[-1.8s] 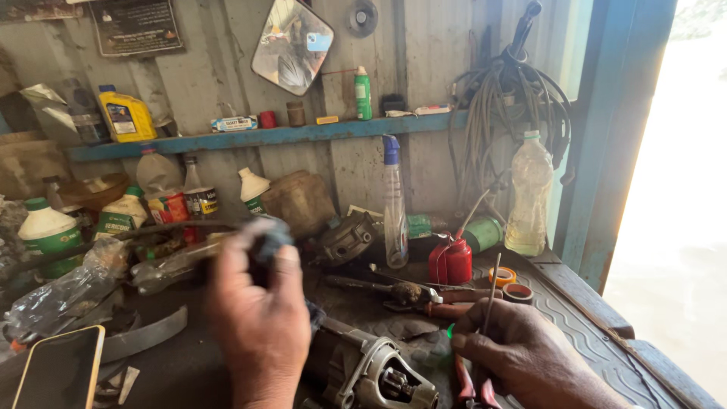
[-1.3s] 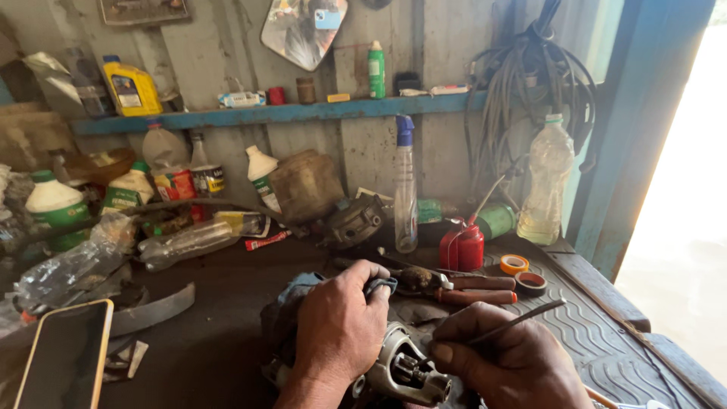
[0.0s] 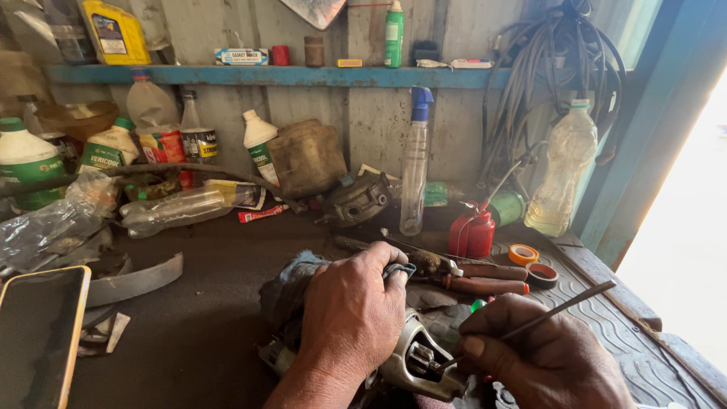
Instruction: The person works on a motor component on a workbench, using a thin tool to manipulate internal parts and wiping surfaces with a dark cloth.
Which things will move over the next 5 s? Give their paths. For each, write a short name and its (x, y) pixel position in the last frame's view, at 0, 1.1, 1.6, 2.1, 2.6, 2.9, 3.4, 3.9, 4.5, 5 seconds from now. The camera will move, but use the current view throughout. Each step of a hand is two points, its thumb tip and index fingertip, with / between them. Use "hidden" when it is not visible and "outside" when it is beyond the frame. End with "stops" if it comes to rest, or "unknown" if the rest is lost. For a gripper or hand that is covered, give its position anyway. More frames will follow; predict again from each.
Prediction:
dark blue cloth: (291, 287) (326, 294) (329, 289) (418, 300) (329, 301) (316, 295) (313, 293) (356, 307) (454, 388) (453, 390)
thin metal tweezers: (528, 325) (571, 300) (570, 291) (574, 292) (559, 298) (564, 298) (566, 296) (628, 258) outside outside
starter motor: (381, 347) (363, 352) (362, 347) (384, 342) (360, 347) (363, 342) (359, 341) (353, 341) stops
left hand: (406, 269)/(405, 262) (444, 359)/(464, 327) (435, 344)/(431, 319) (408, 288)/(424, 280) (439, 371)/(446, 329) (424, 362)/(425, 346) (418, 365)/(431, 356) (503, 388)/(514, 357) outside/(455, 356) outside/(448, 368)
right hand: (477, 349)/(476, 342) (501, 316)/(488, 303) (499, 310)/(487, 301) (502, 309)/(490, 297) (493, 317)/(484, 301) (492, 317)/(489, 307) (493, 317)/(483, 305) (536, 267)/(520, 272) outside/(518, 406) outside/(493, 405)

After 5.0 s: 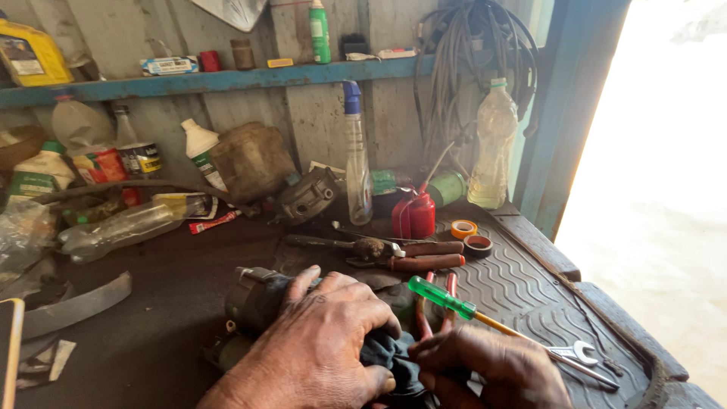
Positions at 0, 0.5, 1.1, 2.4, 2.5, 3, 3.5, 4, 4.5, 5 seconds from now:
dark blue cloth: (389, 359) (388, 359) (388, 347) (395, 351) (400, 367) (199, 248) (348, 270) stops
thin metal tweezers: (500, 384) (492, 382) (503, 386) (490, 335) (516, 306) (516, 305) (504, 305) (492, 304) (487, 309) (484, 321)
starter motor: (295, 332) (297, 332) (294, 323) (302, 329) (293, 335) (308, 319) (320, 322) stops
left hand: (381, 385)/(384, 340) (387, 381)/(386, 339) (386, 370)/(381, 334) (389, 373)/(387, 334) (402, 374)/(398, 349) (166, 188)/(166, 178) (343, 264)/(326, 269) (344, 261)/(329, 277) (343, 263)/(329, 274) (344, 262)/(329, 281)
right hand: (433, 378)/(428, 366) (425, 380)/(421, 369) (430, 364)/(428, 356) (425, 356)/(426, 347) (445, 326)/(435, 323) (448, 318)/(442, 315) (427, 357)/(424, 347) (445, 315)/(443, 314) (432, 325)/(427, 320) (425, 336)/(422, 332)

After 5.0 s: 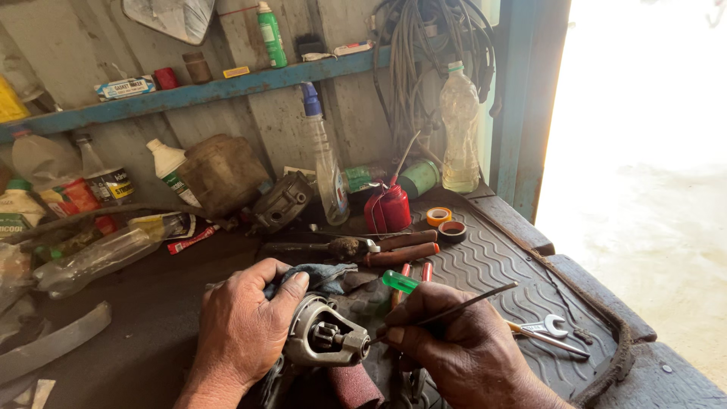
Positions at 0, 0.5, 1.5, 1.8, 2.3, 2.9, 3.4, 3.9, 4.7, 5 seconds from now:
thin metal tweezers: (449, 311) (449, 304) (453, 328) (452, 328) (454, 319) (447, 322) (447, 321) (449, 278) (475, 277) (462, 331)
left hand: (309, 270)/(299, 291) (308, 272)/(297, 287) (311, 274)/(301, 281) (311, 272)/(301, 281) (311, 274)/(301, 283) (312, 272)/(302, 283) (312, 274)/(301, 280) (311, 273)/(300, 278) (305, 275)/(300, 275) (305, 274)/(299, 282)
right hand: (393, 333)/(391, 330) (399, 325)/(395, 317) (392, 354)/(391, 351) (392, 359)/(386, 347) (387, 337)/(388, 342) (384, 348)/(381, 349) (384, 349)/(371, 344) (408, 314)/(399, 334) (419, 317)/(427, 316) (402, 342)/(397, 336)

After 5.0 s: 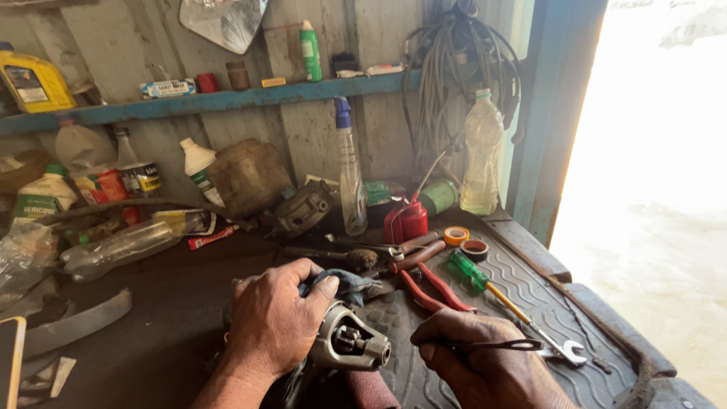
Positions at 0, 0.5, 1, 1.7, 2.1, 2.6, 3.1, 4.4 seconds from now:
thin metal tweezers: (488, 345) (512, 338) (478, 259) (417, 360) (409, 356) (409, 355) (407, 361) (406, 353)
right hand: (427, 351)/(422, 346) (470, 311)/(441, 286) (482, 303)/(464, 290) (446, 381)/(435, 365) (432, 356)/(415, 351) (437, 369)/(426, 361) (430, 359)/(413, 357) (429, 360)/(418, 357)

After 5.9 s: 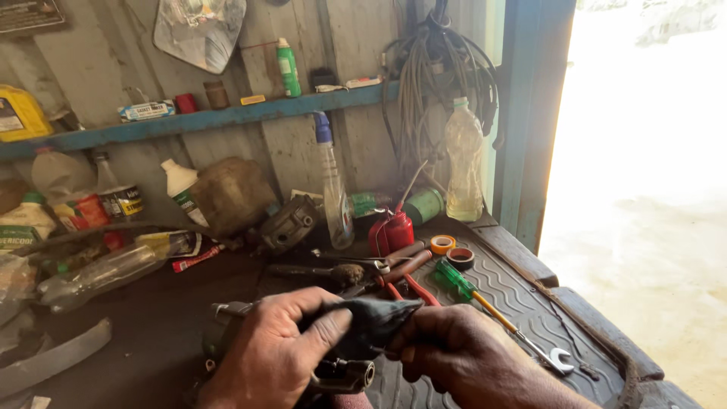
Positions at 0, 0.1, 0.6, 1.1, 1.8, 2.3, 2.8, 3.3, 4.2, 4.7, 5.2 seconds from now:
dark blue cloth: (369, 322) (365, 321) (350, 326) (346, 317) (354, 320) (354, 319) (353, 317) (322, 296) (373, 390) (375, 399) (391, 403)
thin metal tweezers: (389, 352) (389, 339) (394, 357) (385, 362) (445, 343) (445, 344) hidden hidden (419, 332) (406, 377) (460, 381)
left hand: (351, 315)/(361, 322) (356, 321)/(367, 324) (344, 301)/(358, 309) (351, 288)/(345, 295) (356, 301)/(346, 293) (354, 303)/(345, 296) (342, 293)/(353, 298) (251, 244)/(298, 217) (382, 364)/(374, 329) (367, 378)/(363, 354) (367, 403)/(360, 386)
right hand: (408, 357)/(399, 362) (403, 345)/(389, 345) (422, 361)/(410, 357) (399, 369)/(396, 367) (413, 361)/(396, 360) (408, 372)/(386, 357) (412, 332)/(407, 316) (358, 403)/(347, 394) (403, 358)/(420, 320) (419, 388)/(417, 381) (414, 384)/(413, 384)

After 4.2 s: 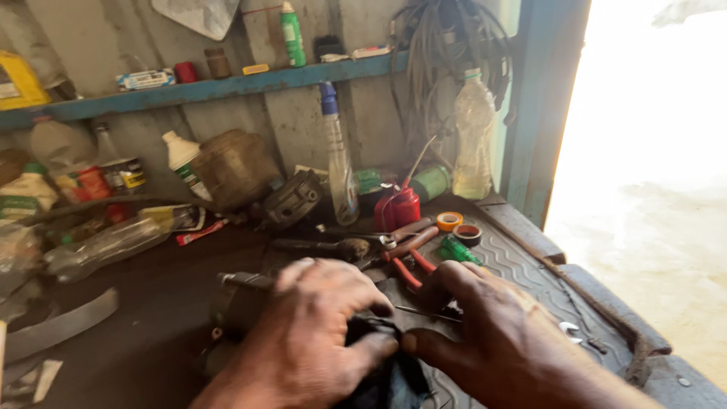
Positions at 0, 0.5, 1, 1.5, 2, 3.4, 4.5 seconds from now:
dark blue cloth: (384, 369) (386, 379) (401, 383) (399, 379) (387, 381) (389, 376) (389, 385)
thin metal tweezers: (429, 315) (416, 358) (469, 364) (476, 354) (468, 351) (426, 348) (469, 357)
left hand: (394, 344)/(385, 309) (378, 358)/(374, 334) (377, 383)/(371, 366) (377, 372)/(376, 309) (376, 373)/(366, 325) (377, 364)/(372, 322) (378, 373)/(368, 327)
right hand: (413, 339)/(430, 303) (429, 369)/(426, 363) (423, 366)/(422, 366) (428, 365)/(424, 358) (415, 355)/(404, 342) (417, 360)/(407, 340) (418, 375)/(402, 353)

